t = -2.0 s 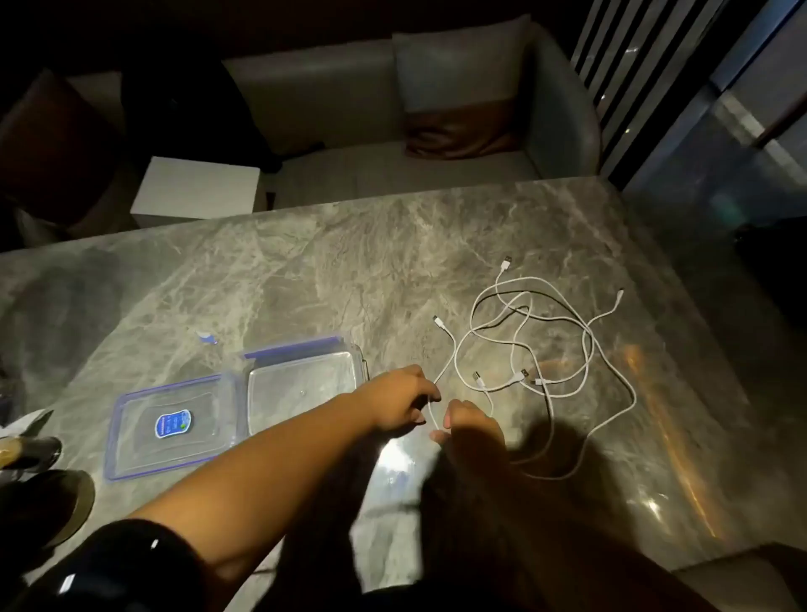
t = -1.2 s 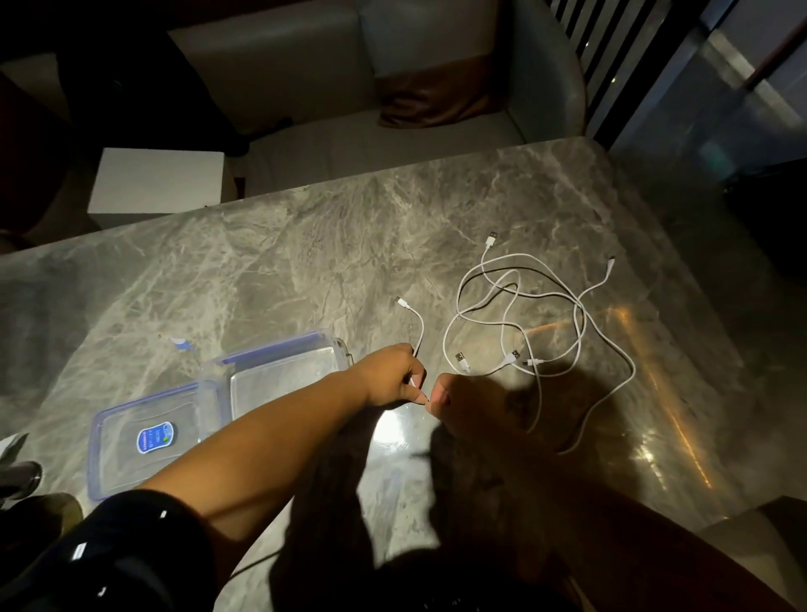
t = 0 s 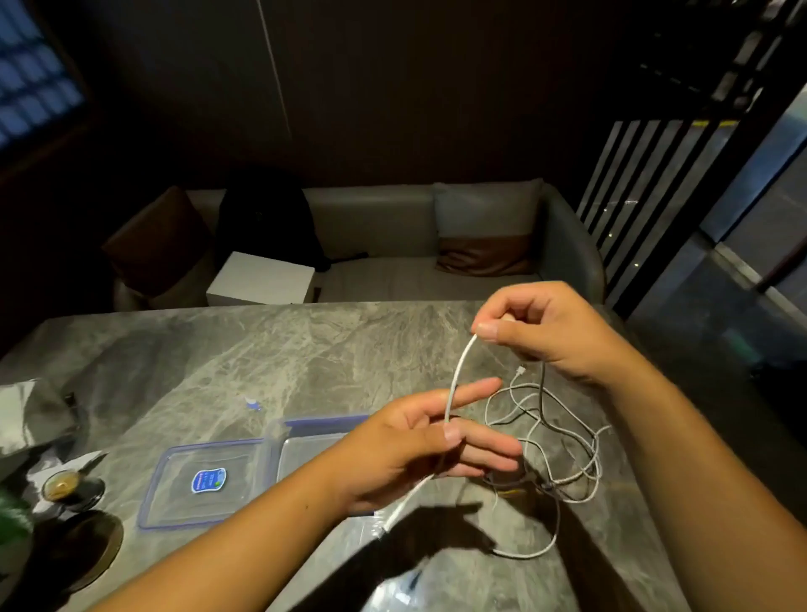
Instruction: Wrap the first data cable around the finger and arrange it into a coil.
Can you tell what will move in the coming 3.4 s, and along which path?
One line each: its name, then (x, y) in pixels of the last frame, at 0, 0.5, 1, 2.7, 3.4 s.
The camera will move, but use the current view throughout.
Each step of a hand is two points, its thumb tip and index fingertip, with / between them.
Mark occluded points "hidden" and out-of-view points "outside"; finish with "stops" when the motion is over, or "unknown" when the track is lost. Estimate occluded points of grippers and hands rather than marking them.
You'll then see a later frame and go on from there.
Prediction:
white USB data cable: (464, 360) (450, 287) (446, 262) (396, 359) (446, 386)
left hand: (464, 429)/(497, 390) (472, 473)/(531, 453) (438, 414)/(506, 419) (412, 354)/(465, 290) (394, 377)/(441, 334)
right hand: (472, 332)/(477, 335) (469, 216)/(472, 228) (478, 190)/(476, 199) (405, 400)/(391, 418) (513, 398)/(516, 404)

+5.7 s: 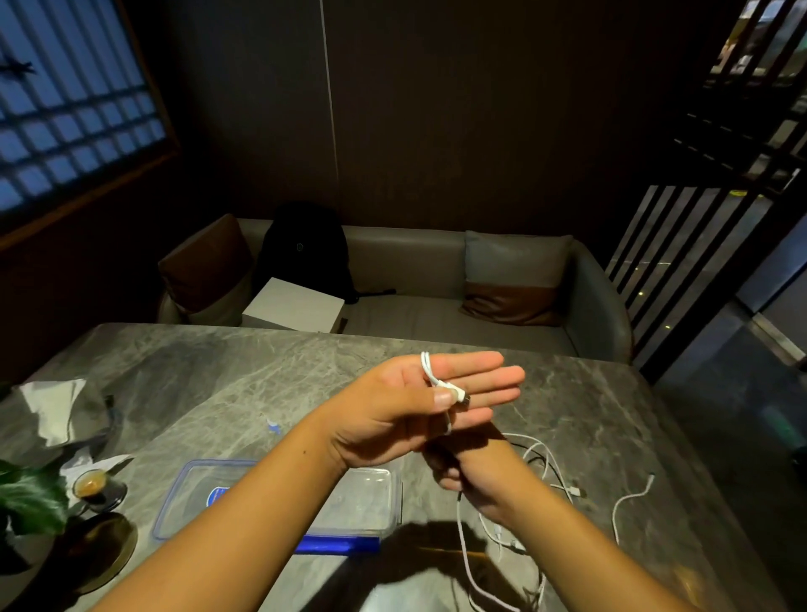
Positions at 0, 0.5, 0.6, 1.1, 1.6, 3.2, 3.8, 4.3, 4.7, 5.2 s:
white USB data cable: (446, 404) (431, 422) (435, 422) (462, 433) (469, 422) (438, 394) (427, 408) (432, 422) (459, 433) (466, 417)
left hand: (462, 399)/(503, 360) (444, 399)/(473, 369) (444, 403)/(474, 375) (461, 434)/(496, 411) (482, 454)/(519, 429) (454, 396)/(497, 359) (440, 404)/(465, 369) (439, 425)/(467, 395) (457, 455)/(502, 417) (483, 449)/(518, 415)
right hand: (419, 454)/(418, 448) (441, 464)/(440, 485) (456, 457)/(460, 479) (507, 394)/(513, 407) (466, 367)/(469, 378) (442, 419)/(438, 426) (449, 480)/(441, 493) (547, 386)/(541, 401) (532, 344)/(522, 361) (472, 316)/(468, 336)

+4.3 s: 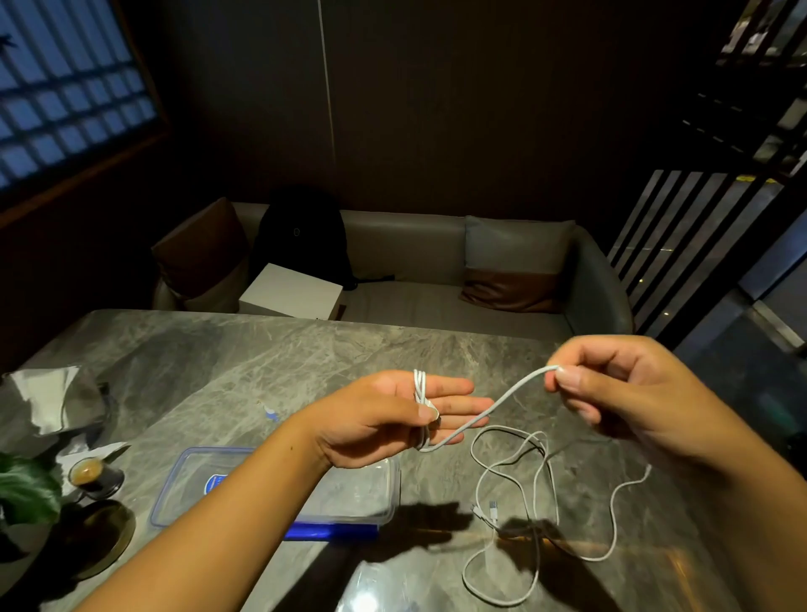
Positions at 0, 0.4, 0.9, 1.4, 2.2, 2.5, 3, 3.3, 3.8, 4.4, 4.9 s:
white USB data cable: (431, 414) (459, 425) (466, 408) (467, 411) (449, 403) (427, 395) (421, 403) (423, 409) (455, 433) (460, 429) (465, 429)
left hand: (438, 416)/(468, 385) (456, 447)/(503, 408) (484, 441)/(520, 406) (483, 439)/(521, 410) (466, 414)/(517, 382) (444, 399)/(481, 367) (437, 407)/(466, 377) (434, 416)/(465, 383) (463, 454)/(501, 420) (479, 437)/(507, 415) (487, 435)/(532, 414)
right hand: (554, 379)/(545, 394) (538, 333)/(526, 351) (474, 304)/(469, 325) (470, 304)/(467, 324) (461, 371)/(470, 355) (428, 433)/(415, 465) (472, 444)/(466, 465) (546, 406)/(541, 418) (499, 356)/(493, 374) (468, 331)/(465, 348) (452, 348)/(448, 364)

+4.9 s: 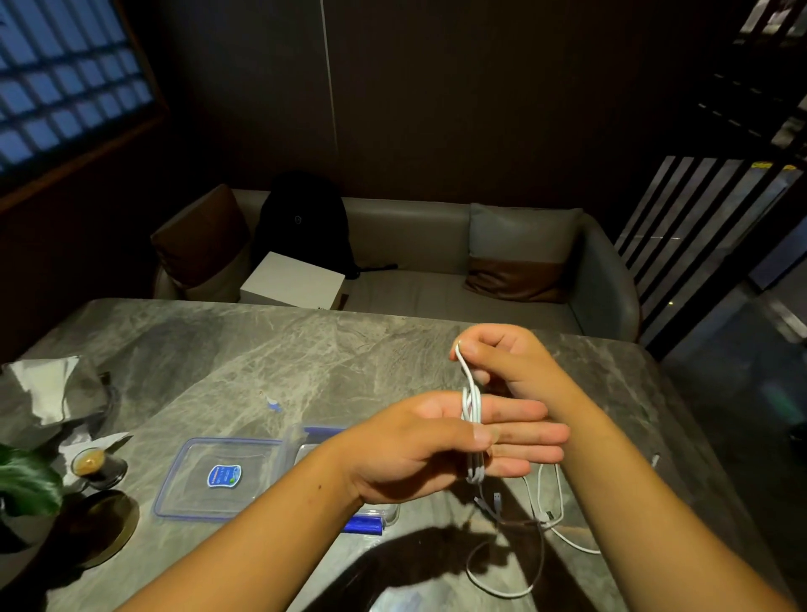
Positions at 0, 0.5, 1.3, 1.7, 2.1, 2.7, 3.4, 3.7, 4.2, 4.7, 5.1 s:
white USB data cable: (473, 427) (433, 395) (436, 424) (459, 419) (465, 433) (466, 435) (457, 436) (457, 436) (457, 418) (455, 425) (449, 437)
left hand: (496, 434)/(543, 411) (452, 393)/(490, 365) (447, 419)/(481, 399) (471, 417)/(508, 402) (478, 437)/(520, 421) (486, 441)/(541, 439) (473, 412)/(526, 447) (472, 408)/(517, 434) (458, 385)/(478, 406) (454, 410)/(459, 401) (444, 407)/(451, 419)
right hand: (459, 342)/(454, 359) (424, 446)/(421, 449) (470, 431)/(479, 444) (487, 406)/(500, 409) (461, 407)/(484, 403) (450, 396)/(475, 393) (446, 392)/(437, 396) (450, 386)/(452, 398) (462, 377)/(471, 394) (465, 383)/(468, 402) (458, 402)/(465, 422)

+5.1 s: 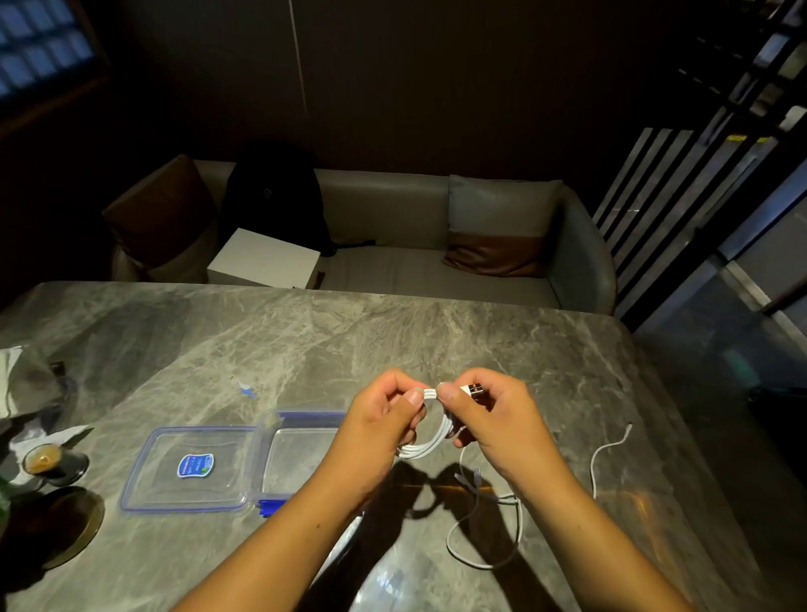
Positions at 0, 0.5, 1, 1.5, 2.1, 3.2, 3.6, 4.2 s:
white USB data cable: (426, 421) (434, 430) (417, 429) (420, 421) (411, 425) (401, 430) stops
left hand: (422, 390)/(428, 402) (428, 395)/(428, 419) (414, 387)/(408, 409) (407, 380)/(404, 402) (410, 392)/(411, 392) (398, 397)/(401, 411) (394, 405)/(405, 418) (391, 399)/(403, 413)
right hand: (436, 385)/(443, 405) (448, 384)/(454, 366) (421, 387)/(413, 393) (417, 435)/(412, 398) (427, 400)/(431, 406) (421, 411)/(415, 410) (422, 408)/(407, 429) (414, 428)/(403, 424)

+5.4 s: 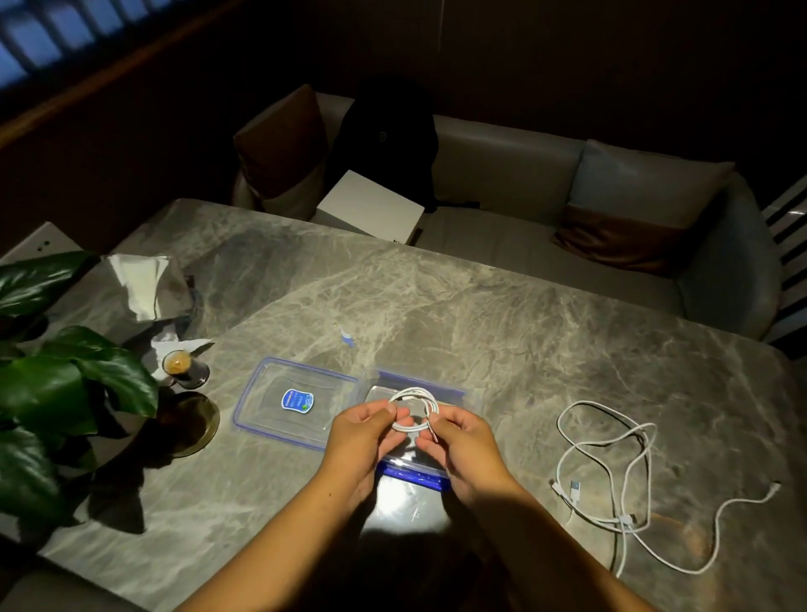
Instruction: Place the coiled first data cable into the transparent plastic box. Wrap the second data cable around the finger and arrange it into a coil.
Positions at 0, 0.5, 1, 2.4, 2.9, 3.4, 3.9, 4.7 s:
white USB data cable: (412, 409) (405, 400) (397, 401) (380, 408) (389, 400) (394, 398) (390, 406) (383, 423)
left hand: (394, 409)/(404, 407) (385, 400)/(392, 397) (377, 407)/(384, 413) (369, 402)/(385, 416) (374, 384)/(399, 404) (387, 377)/(405, 398) (431, 406)/(405, 378) (459, 459)/(456, 415)
right hand: (432, 417)/(419, 410) (417, 416)/(412, 411) (404, 411)/(413, 414) (403, 412)/(402, 420) (411, 410)/(408, 421) (413, 402)/(420, 405) (435, 425)/(454, 400) (480, 471)/(496, 427)

